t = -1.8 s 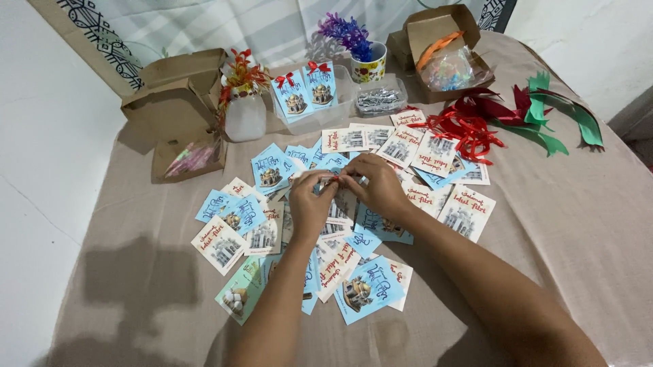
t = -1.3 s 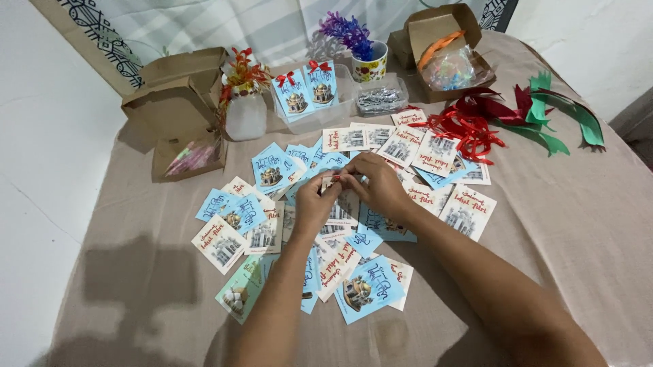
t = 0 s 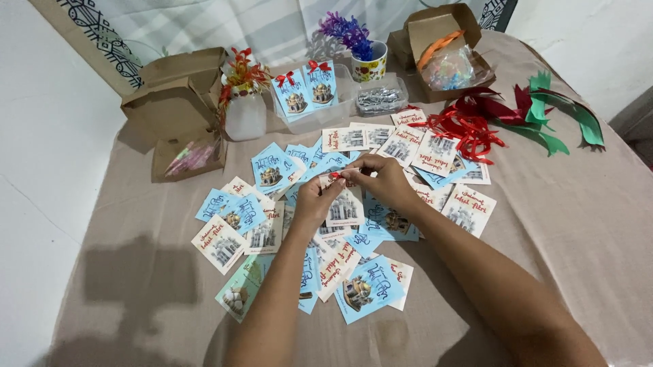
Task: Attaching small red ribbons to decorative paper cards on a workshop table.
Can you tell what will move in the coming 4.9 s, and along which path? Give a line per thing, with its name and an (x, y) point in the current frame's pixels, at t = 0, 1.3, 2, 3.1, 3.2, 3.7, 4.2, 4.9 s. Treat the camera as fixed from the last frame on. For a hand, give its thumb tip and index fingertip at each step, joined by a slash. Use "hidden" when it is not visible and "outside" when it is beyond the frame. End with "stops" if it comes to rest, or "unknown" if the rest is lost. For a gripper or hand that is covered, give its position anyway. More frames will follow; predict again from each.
left hand: (342, 183)/(343, 182) (345, 178)/(347, 182) (346, 183)/(344, 189) (350, 186)/(348, 190) (349, 186)/(348, 188) (339, 174)/(337, 167) (336, 174)/(331, 165) (341, 175)/(337, 167)
right hand: (345, 174)/(342, 170) (347, 174)/(341, 170) (345, 173)/(342, 171) (346, 168)/(343, 171) (347, 170)/(342, 172) (345, 168)/(340, 166) (348, 173)/(346, 154) (345, 174)/(341, 167)

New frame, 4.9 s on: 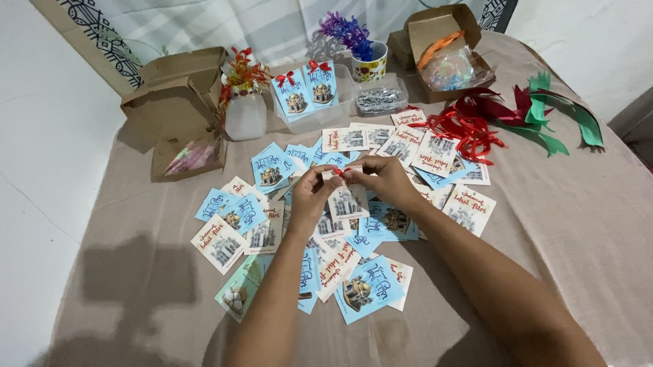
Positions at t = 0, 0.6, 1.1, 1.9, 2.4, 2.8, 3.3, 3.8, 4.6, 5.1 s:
cream Idul Fitri greeting card: (345, 195) (349, 201) (342, 183) (337, 166) (362, 109) (329, 72) (322, 85) (321, 85) (325, 103) (325, 103)
small red ribbon: (338, 171) (341, 177) (341, 162) (335, 143) (365, 85) (331, 50) (314, 68) (316, 66) (320, 87) (320, 87)
left hand: (341, 175)/(338, 166) (336, 173)/(339, 172) (345, 183)/(339, 177) (342, 178)/(340, 182) (363, 211)/(361, 193) (364, 212)/(361, 194) (358, 206)/(358, 192) (361, 203)/(360, 192) stops
right hand: (345, 174)/(341, 166) (349, 172)/(343, 171) (345, 168)/(345, 163) (355, 164)/(353, 167) (379, 109)/(378, 110) (346, 76)/(349, 71) (339, 83)/(339, 78) (346, 81)/(349, 81) (344, 78)/(350, 76) (335, 73)/(340, 74)

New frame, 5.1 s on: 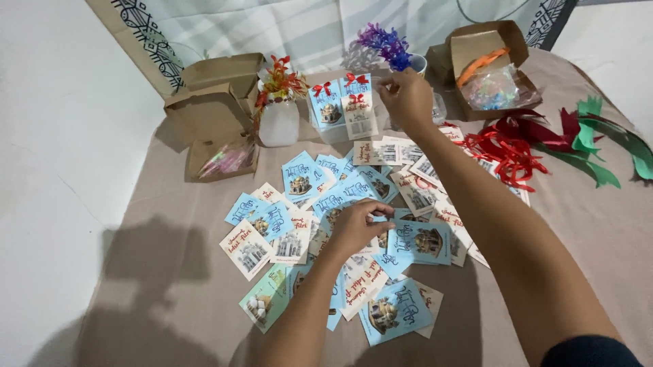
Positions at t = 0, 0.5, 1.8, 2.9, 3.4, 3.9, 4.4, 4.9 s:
cream Idul Fitri greeting card: (428, 169) (431, 162) (405, 203) (392, 210) (395, 206) (392, 206) stops
small red ribbon: hidden hidden hidden (388, 177) (387, 178) (376, 176) (371, 182) (369, 185)
left hand: (394, 226)/(393, 213) (394, 222)/(395, 210) (377, 192)/(381, 209) (386, 194)/(380, 189) (378, 195)/(381, 191) (369, 188)/(369, 186) (365, 186)/(369, 185) (362, 183)/(367, 185)
right hand: (377, 85)/(381, 86) (414, 170)/(422, 152) (479, 155)/(473, 152) (389, 174)/(387, 172) (389, 171)/(390, 168) (384, 180)/(384, 172) (377, 192)/(372, 188) (380, 189)/(372, 182)

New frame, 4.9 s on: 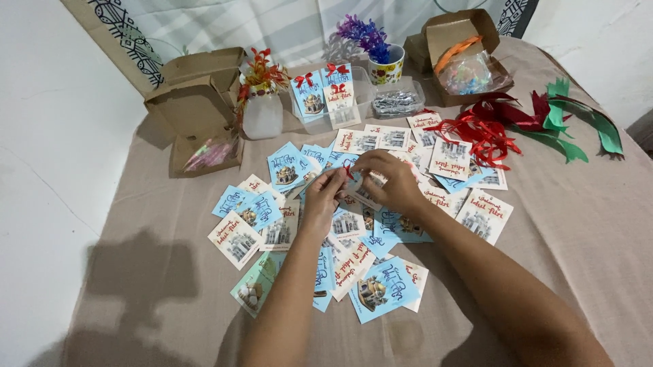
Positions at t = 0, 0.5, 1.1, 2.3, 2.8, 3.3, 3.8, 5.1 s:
right hand: (358, 174)/(351, 168) (357, 161)/(352, 182) (357, 167)/(354, 174) (354, 173)/(354, 172) (356, 174)/(355, 166) (357, 175)/(356, 174) stops

